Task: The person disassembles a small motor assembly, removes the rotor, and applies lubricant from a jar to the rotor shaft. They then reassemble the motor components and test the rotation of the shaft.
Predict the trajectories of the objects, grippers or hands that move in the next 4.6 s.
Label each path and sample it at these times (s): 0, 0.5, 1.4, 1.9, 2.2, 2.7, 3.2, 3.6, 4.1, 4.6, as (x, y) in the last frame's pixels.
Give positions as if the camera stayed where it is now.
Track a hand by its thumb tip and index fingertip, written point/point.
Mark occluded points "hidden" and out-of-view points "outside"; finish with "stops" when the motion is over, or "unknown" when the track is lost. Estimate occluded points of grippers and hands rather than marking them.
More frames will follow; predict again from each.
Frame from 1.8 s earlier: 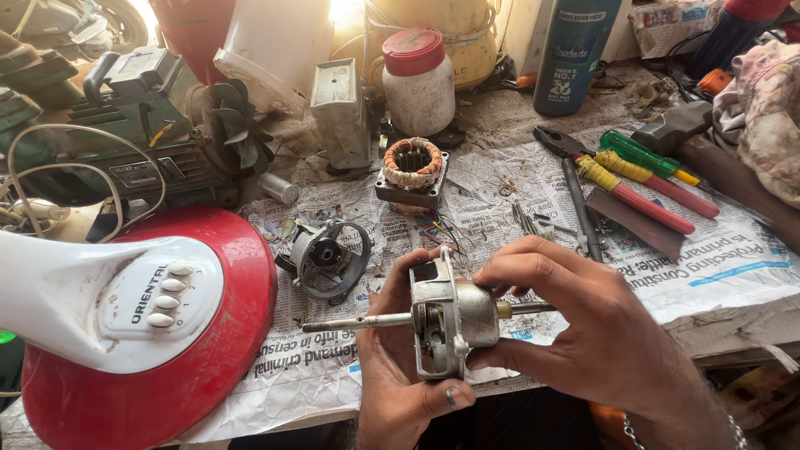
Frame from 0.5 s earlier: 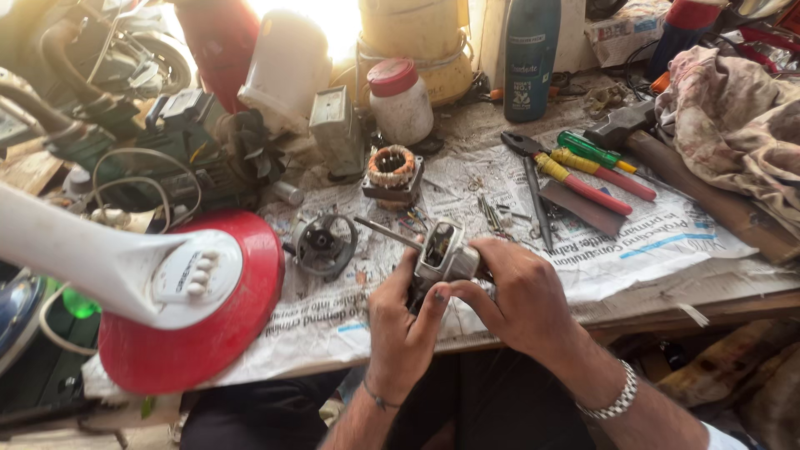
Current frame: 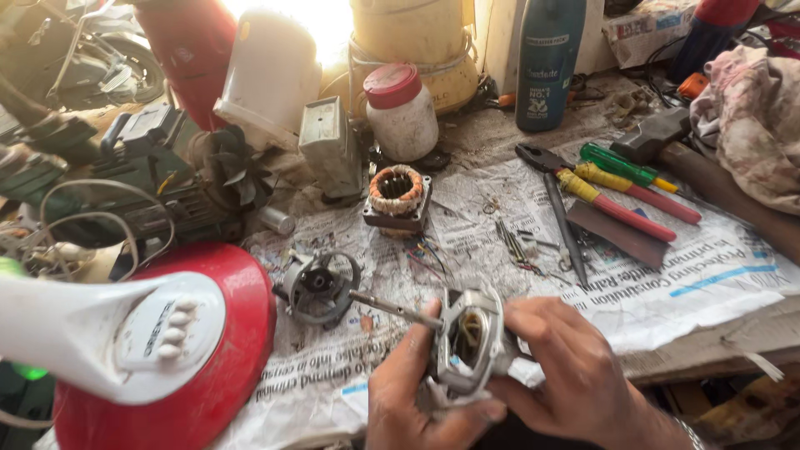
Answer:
silver motor rotor and end housing assembly: (472, 340) (476, 313) (462, 320) (456, 340) (452, 335) (450, 333) (451, 330) (453, 332) (454, 331) (445, 326)
left hand: (505, 409)/(431, 299) (442, 392)/(426, 348) (434, 394)/(437, 366) (450, 405)/(439, 406) (445, 395)/(448, 366) (469, 405)/(426, 332) (468, 403)/(424, 327) (466, 404)/(422, 326) (465, 400)/(417, 324) (454, 389)/(420, 319)
right hand: (488, 370)/(506, 314) (483, 340)/(509, 297) (495, 343)/(483, 286) (479, 340)/(477, 307) (476, 343)/(479, 304) (534, 291)/(526, 279) (534, 296)/(532, 296) (543, 298)/(546, 310) (548, 297)/(559, 325) (478, 359)/(473, 291)

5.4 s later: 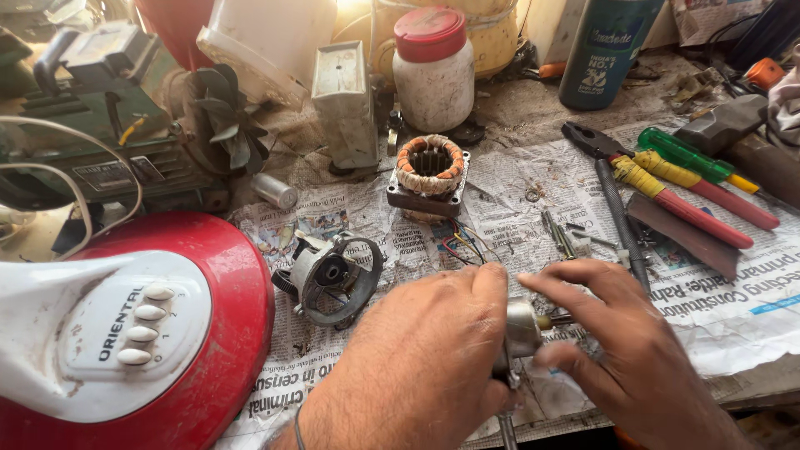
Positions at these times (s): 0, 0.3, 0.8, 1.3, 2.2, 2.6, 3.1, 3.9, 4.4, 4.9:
silver motor rotor and end housing assembly: (515, 330) (511, 334) (502, 333) stops
left hand: (490, 400)/(478, 317) (487, 390)/(475, 313) (492, 399)/(477, 300) (494, 408)/(469, 310) (489, 404)/(468, 312) (488, 403)/(477, 289) (477, 397)/(468, 299) stops
right hand: (536, 354)/(532, 282) (534, 367)/(522, 288) (526, 366)/(527, 296) (532, 369)/(542, 304) (541, 339)/(542, 313) (556, 330)/(553, 321) (546, 337)/(537, 318) (522, 363)/(521, 290) (522, 350)/(527, 287) (520, 361)/(524, 279)

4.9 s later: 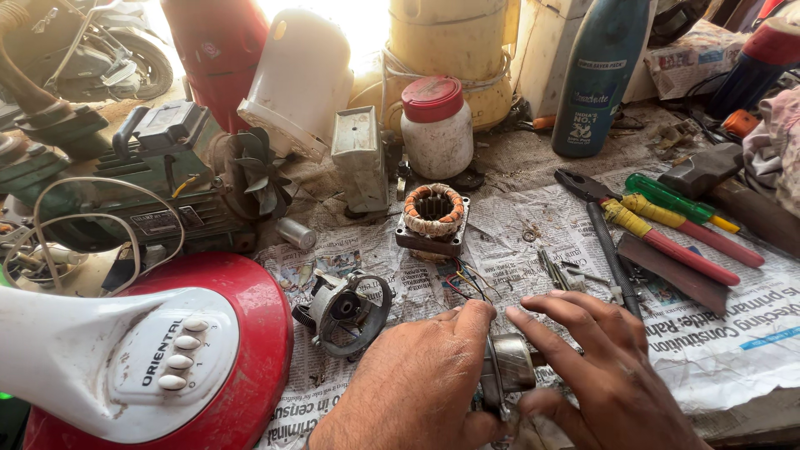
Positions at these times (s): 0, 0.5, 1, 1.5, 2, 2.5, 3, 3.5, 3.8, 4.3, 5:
left hand: (482, 422)/(470, 337) (479, 428)/(469, 333) (483, 430)/(473, 326) (485, 429)/(468, 338) (490, 430)/(482, 324) (486, 434)/(476, 326) (496, 434)/(484, 320) (491, 434)/(476, 331) (498, 436)/(483, 321) (501, 435)/(489, 319) (491, 434)/(478, 327)
right hand: (523, 396)/(522, 316) (520, 402)/(527, 318) (531, 395)/(519, 345) (525, 396)/(521, 328) (528, 390)/(523, 324) (523, 407)/(526, 322) (529, 403)/(518, 344) (530, 402)/(522, 336) (527, 401)/(524, 329) (531, 398)/(518, 340) (525, 403)/(527, 315)

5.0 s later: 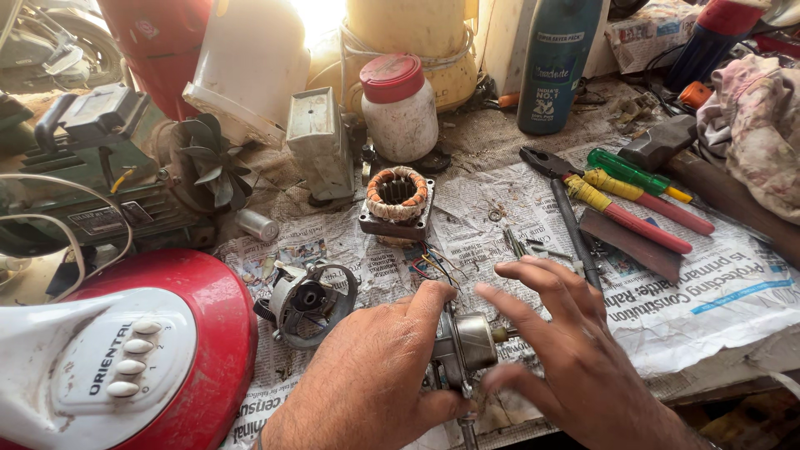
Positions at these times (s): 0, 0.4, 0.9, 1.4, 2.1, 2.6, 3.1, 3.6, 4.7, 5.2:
left hand: (453, 408)/(439, 306) (453, 409)/(436, 305) (453, 411)/(439, 303) (449, 410)/(439, 303) (453, 411)/(443, 300) (457, 413)/(453, 296) (454, 414)/(450, 297) stops
right hand: (488, 376)/(487, 291) (483, 380)/(488, 289) (490, 376)/(480, 319) (493, 378)/(483, 314) (490, 382)/(486, 311) (487, 378)/(484, 315) (489, 384)/(489, 305) (489, 377)/(484, 320) (482, 381)/(486, 305) (481, 388)/(483, 299)

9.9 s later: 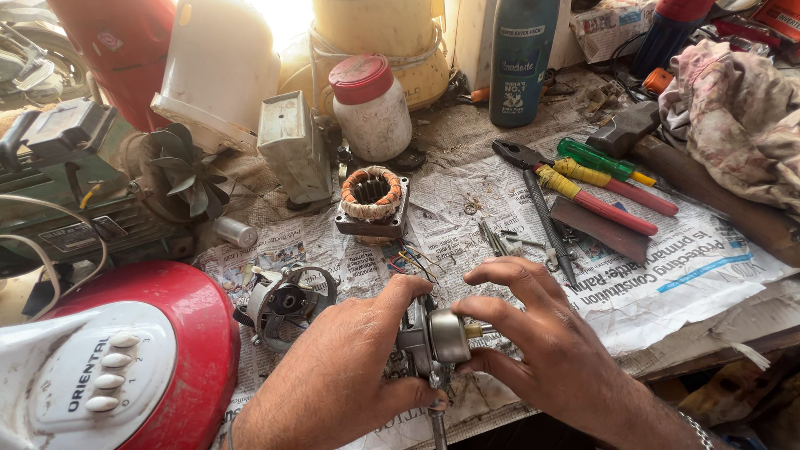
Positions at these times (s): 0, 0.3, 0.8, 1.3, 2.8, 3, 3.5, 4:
right hand: (466, 369)/(458, 302) (461, 379)/(463, 298) (465, 374)/(459, 311) (463, 375)/(456, 302) (458, 384)/(463, 292) (461, 376)/(459, 299) (462, 370)/(462, 300) (457, 379)/(463, 292)

